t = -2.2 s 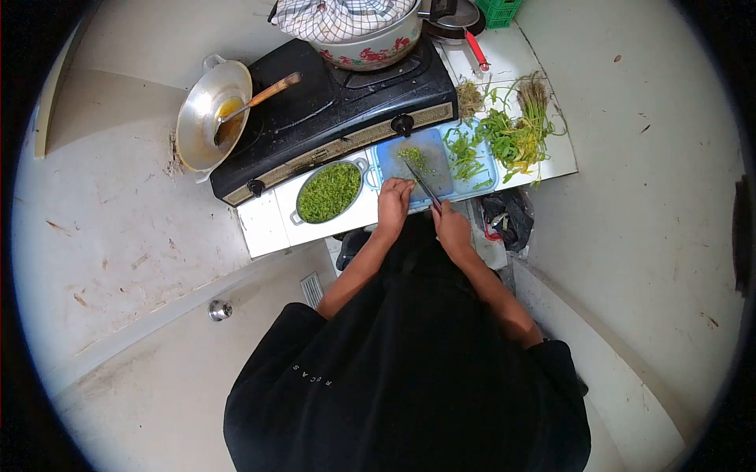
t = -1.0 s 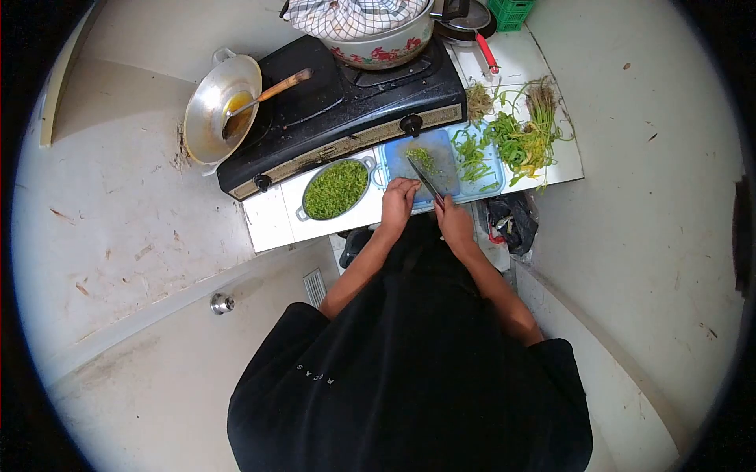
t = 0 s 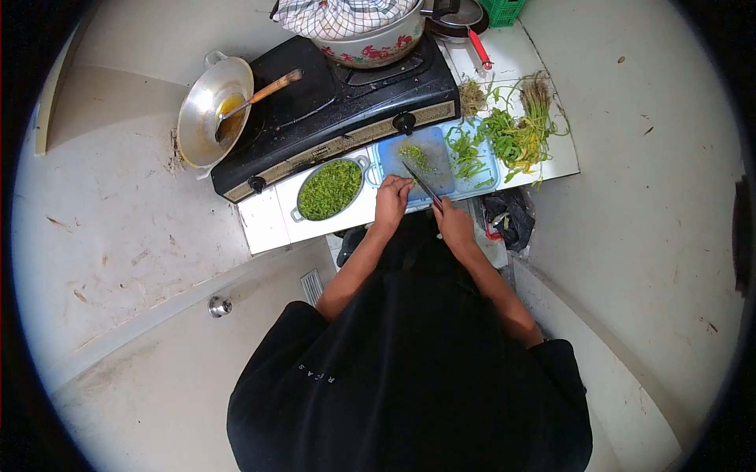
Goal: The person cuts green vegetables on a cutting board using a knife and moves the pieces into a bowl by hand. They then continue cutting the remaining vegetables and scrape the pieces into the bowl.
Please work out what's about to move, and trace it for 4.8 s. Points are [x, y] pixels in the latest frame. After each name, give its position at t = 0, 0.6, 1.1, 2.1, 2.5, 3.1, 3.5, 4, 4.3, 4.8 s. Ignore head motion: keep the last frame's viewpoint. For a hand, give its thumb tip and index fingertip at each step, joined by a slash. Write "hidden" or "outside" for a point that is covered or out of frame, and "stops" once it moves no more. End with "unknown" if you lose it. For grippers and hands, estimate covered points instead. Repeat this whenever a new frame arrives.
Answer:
right hand: [435, 206]/[445, 207] [427, 197]/[439, 197] [433, 208]/[443, 208] [433, 207]/[443, 207] [425, 196]/[436, 193] [433, 209]/[444, 208] [431, 203]/[440, 201] [433, 203]/[444, 201] [433, 205]/[445, 202] [436, 209]/[446, 208]

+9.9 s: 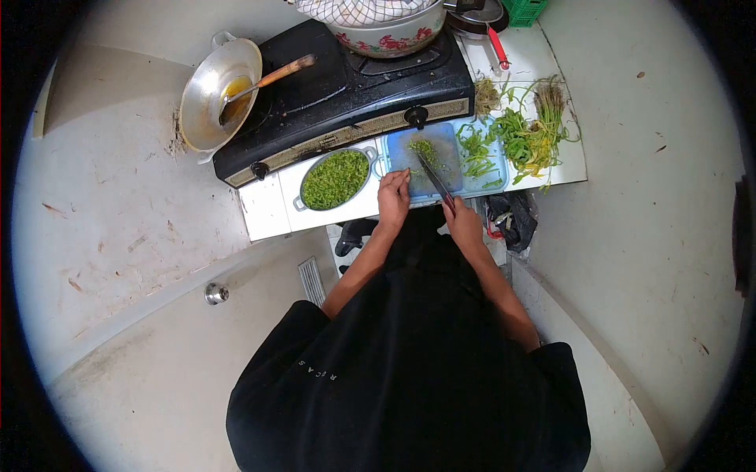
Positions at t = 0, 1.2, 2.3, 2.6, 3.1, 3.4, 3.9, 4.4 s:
red-handled kitchen knife: [438, 184] [453, 172] [477, 153] [492, 176] [517, 190] [516, 188] [508, 192] [504, 186]
short green vegetable stems: [409, 173] [389, 167] hidden hidden hidden hidden hidden hidden
left hand: [406, 180]/[408, 171] [389, 169]/[387, 165] [416, 172]/[414, 173] [452, 170]/[452, 166] [478, 169]/[475, 158] [484, 176]/[481, 168] [481, 167]/[481, 162] [479, 175]/[480, 170]
right hand: [444, 205]/[454, 201] [467, 185]/[477, 181] [483, 171]/[491, 170] [486, 199]/[492, 205] [506, 212]/[508, 218] [508, 212]/[510, 218] [500, 212]/[503, 219] [497, 206]/[501, 214]

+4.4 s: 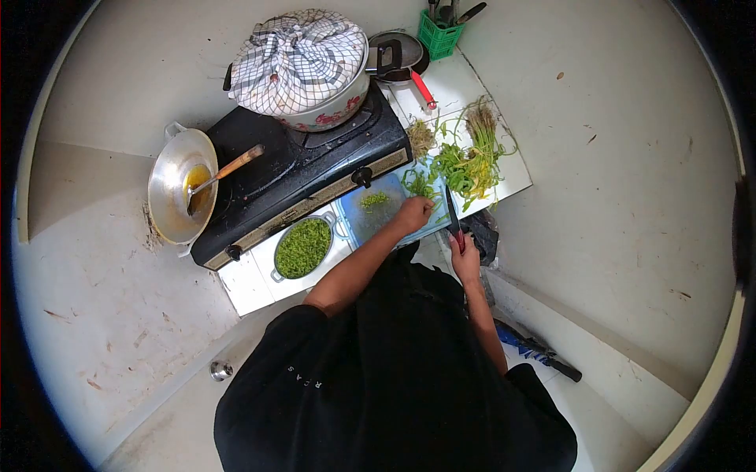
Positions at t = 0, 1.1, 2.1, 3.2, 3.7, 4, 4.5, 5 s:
red-handled kitchen knife: [454, 217] [409, 220] [399, 233] [394, 238] stops
thin green vegetable stem: [433, 203] [362, 228] [363, 224] stops
left hand: [429, 212]/[430, 208] [361, 237]/[359, 235] [363, 231]/[359, 228] [365, 229]/[364, 224] [361, 232]/[365, 225] [362, 233]/[365, 225] stops
right hand: [452, 238]/[457, 242] [422, 229]/[429, 222] [409, 249]/[419, 245] [404, 254]/[415, 253] [397, 254]/[406, 252] stops

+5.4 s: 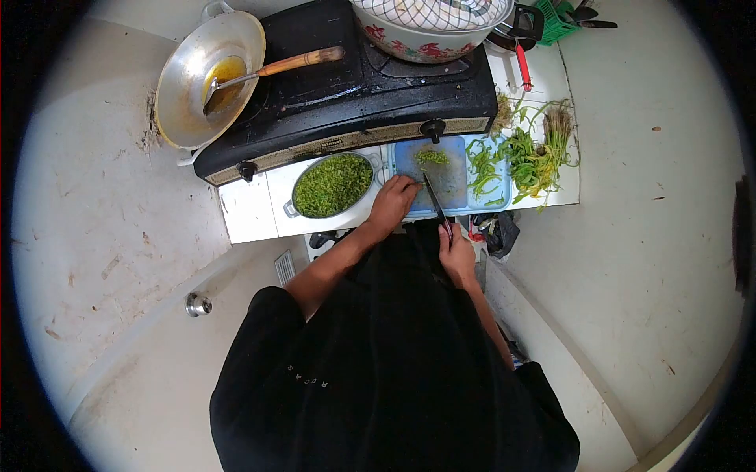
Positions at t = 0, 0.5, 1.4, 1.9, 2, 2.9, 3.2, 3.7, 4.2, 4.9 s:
red-handled kitchen knife: [437, 206] [437, 206] [435, 202] [431, 200] [431, 197] [428, 195] [433, 196] [429, 197] stops
right hand: [442, 229]/[448, 231] [442, 229]/[449, 230] [439, 227]/[446, 229] [437, 222]/[445, 224] [434, 219]/[443, 220] stops

